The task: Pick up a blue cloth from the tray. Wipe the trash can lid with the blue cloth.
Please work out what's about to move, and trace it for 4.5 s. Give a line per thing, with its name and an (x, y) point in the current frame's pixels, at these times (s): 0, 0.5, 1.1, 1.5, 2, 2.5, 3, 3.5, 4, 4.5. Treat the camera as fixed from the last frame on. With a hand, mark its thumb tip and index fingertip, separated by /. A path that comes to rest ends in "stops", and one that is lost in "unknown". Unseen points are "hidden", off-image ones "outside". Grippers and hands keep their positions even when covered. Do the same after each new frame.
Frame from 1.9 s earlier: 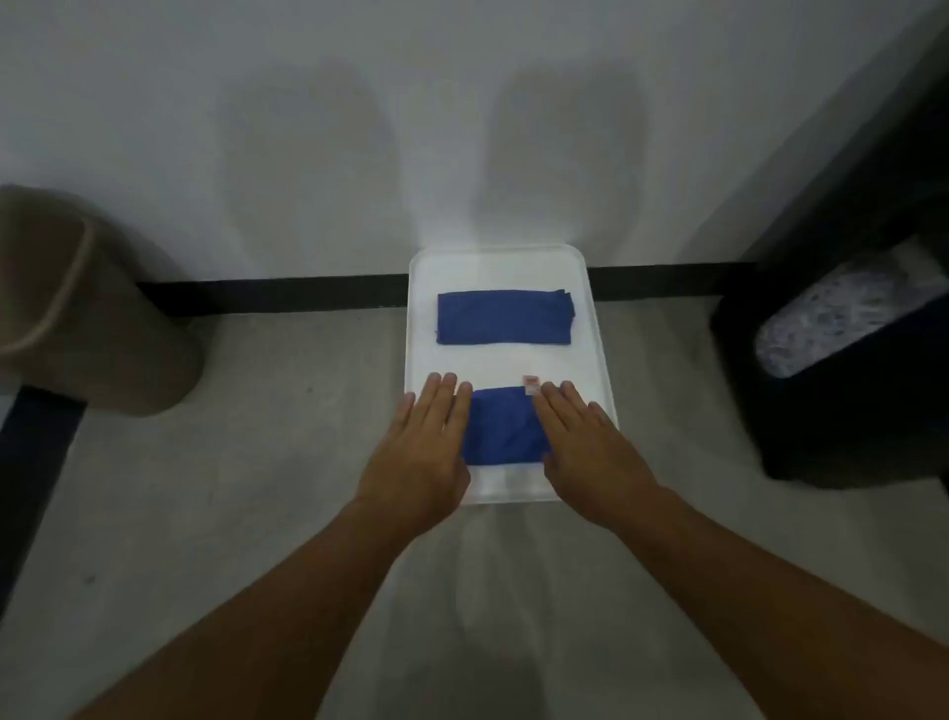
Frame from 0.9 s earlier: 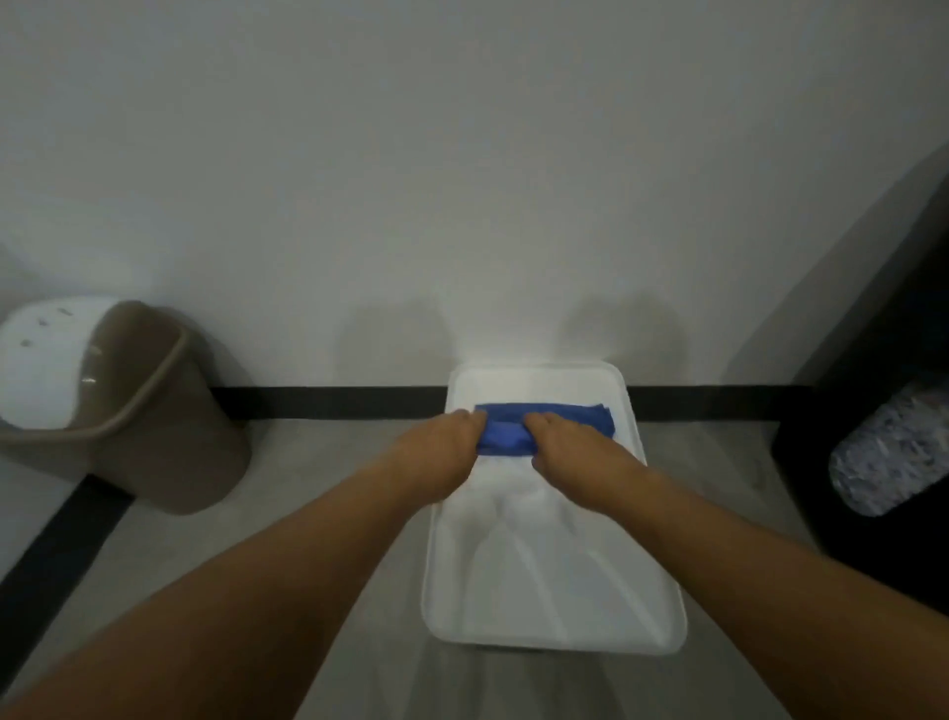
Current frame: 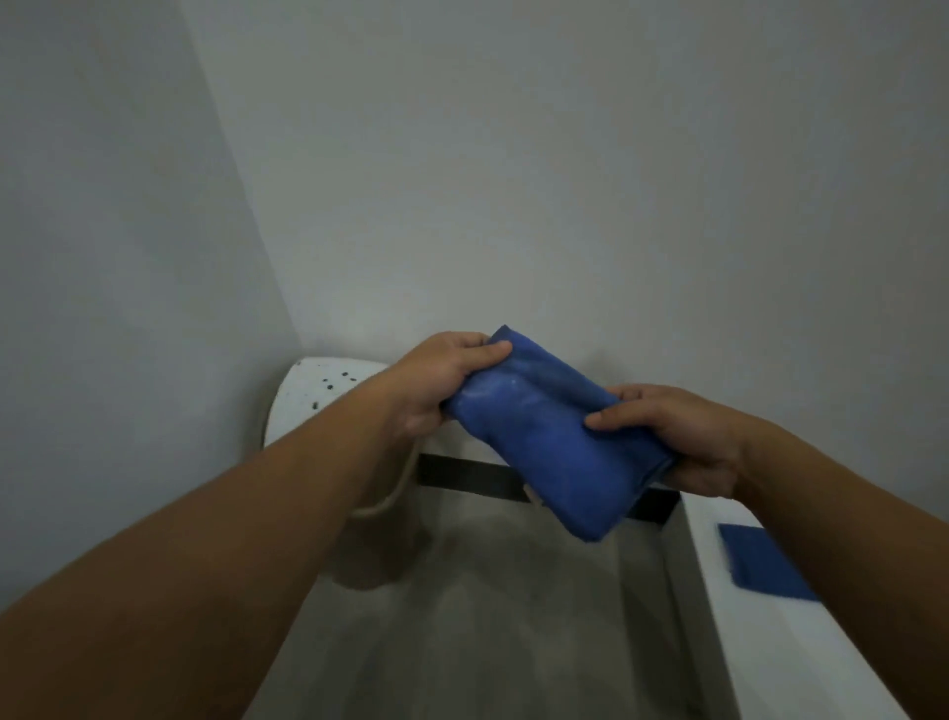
blue cloth with tag: (556, 435) (390, 382) (381, 300) (371, 400) (402, 509) (431, 463) (381, 432) (385, 548) (362, 535) (486, 423)
brown trash can with white swing lid: (348, 460) (348, 460) (348, 460) (373, 481) (392, 492) (408, 496) (408, 509) (418, 503) (426, 504) (427, 506)
left hand: (510, 349)/(512, 365) (371, 312)/(375, 316) (312, 365)/(322, 352) (320, 383)/(324, 390) (359, 396)/(349, 405) (367, 401)/(358, 403) (354, 419)/(371, 425) (369, 419)/(378, 411) stops
right hand: (585, 427)/(554, 427) (389, 356)/(383, 361) (399, 329)/(393, 326) (374, 429)/(364, 374) (413, 609)/(389, 516) (446, 411)/(415, 392) (384, 466)/(362, 407) (411, 520)/(386, 480) (356, 592)/(345, 516) (519, 400)/(503, 364)

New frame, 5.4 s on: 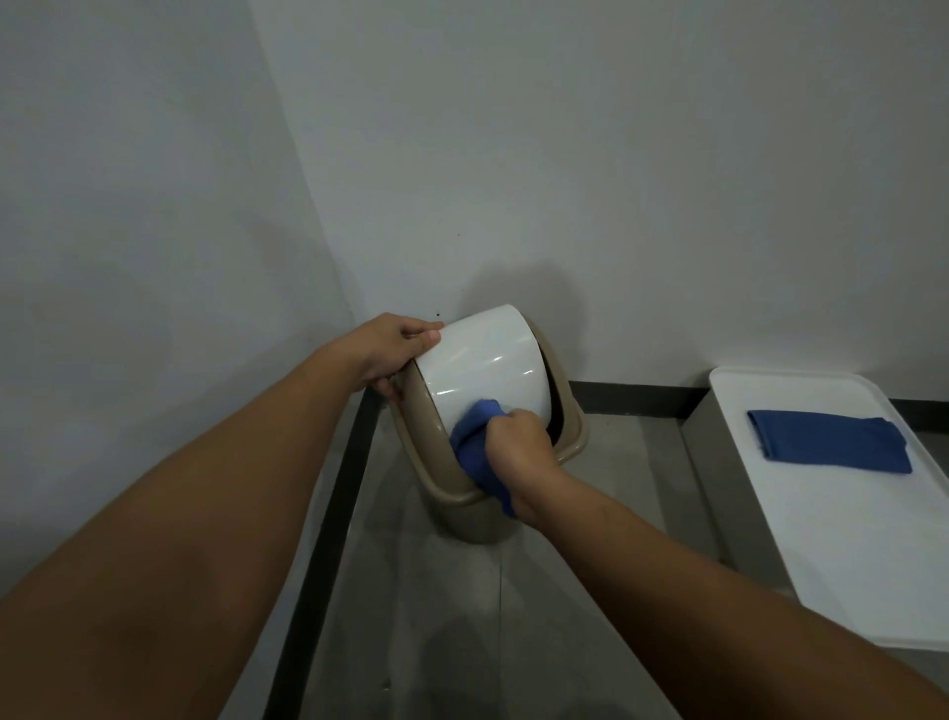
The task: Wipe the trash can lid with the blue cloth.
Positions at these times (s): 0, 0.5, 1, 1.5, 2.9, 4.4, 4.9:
blue cloth with tag: (477, 448) (476, 448) (511, 404) (539, 334) (583, 372) (455, 379) (548, 460)
brown trash can with white swing lid: (483, 416) (482, 416) (478, 413) (493, 420) (487, 410) (500, 411) (501, 394)
left hand: (440, 333)/(442, 326) (439, 330)/(444, 324) (444, 333)/(447, 325) (458, 333)/(461, 321) (471, 324)/(462, 303) (459, 335)/(457, 330) (480, 337)/(448, 321)
right hand: (491, 425)/(486, 433) (496, 429)/(488, 429) (541, 380)/(530, 363) (581, 300)/(560, 297) (585, 390)/(576, 391) (427, 420)/(425, 353) (576, 490)/(556, 447)

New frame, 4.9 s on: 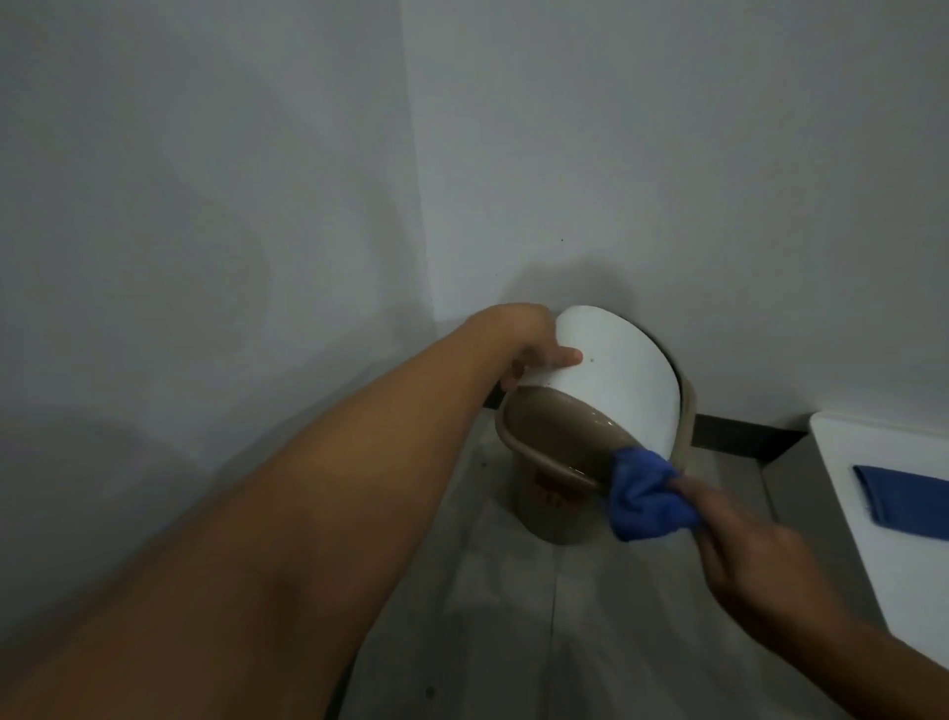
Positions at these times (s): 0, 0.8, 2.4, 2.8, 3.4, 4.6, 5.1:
blue cloth with tag: (648, 496) (466, 493) (666, 351) (583, 456) (703, 395) (646, 495) (618, 368)
brown trash can with white swing lid: (593, 416) (596, 416) (567, 429) (581, 435) (571, 460) (582, 475) (587, 485)
left hand: (580, 352)/(542, 331) (604, 406)/(599, 318) (569, 363)/(572, 306) (588, 338)/(588, 319) (608, 355)/(597, 346) (597, 325)/(590, 335) (556, 367)/(562, 380)
right hand: (678, 534)/(659, 483) (480, 475)/(466, 461) (680, 390)/(676, 352) (560, 498)/(554, 431) (695, 426)/(695, 395) (676, 445)/(648, 442) (610, 385)/(592, 349)

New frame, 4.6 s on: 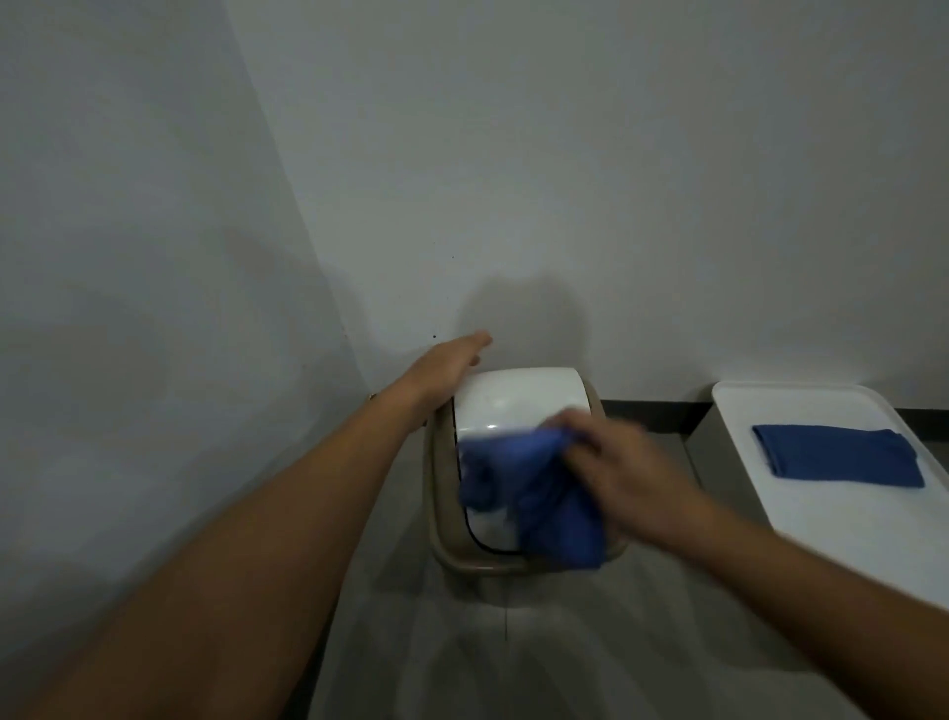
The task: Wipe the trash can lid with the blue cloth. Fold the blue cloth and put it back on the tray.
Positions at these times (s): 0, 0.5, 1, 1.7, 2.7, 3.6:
blue cloth with tag: (534, 490) (513, 372) (484, 463) (658, 372) (743, 392) (872, 539)
brown trash can with white swing lid: (512, 478) (517, 487) (528, 501) (515, 504) stops
left hand: (489, 334)/(490, 343) (457, 380)/(468, 390) (472, 395)/(474, 409) (476, 326)/(474, 319) (689, 366)/(703, 362) (817, 555)/(838, 524)
right hand: (557, 438)/(530, 440) (507, 389)/(489, 357) (493, 508)/(457, 472) (666, 313)/(641, 314) (810, 387)/(797, 371) outside/(925, 566)

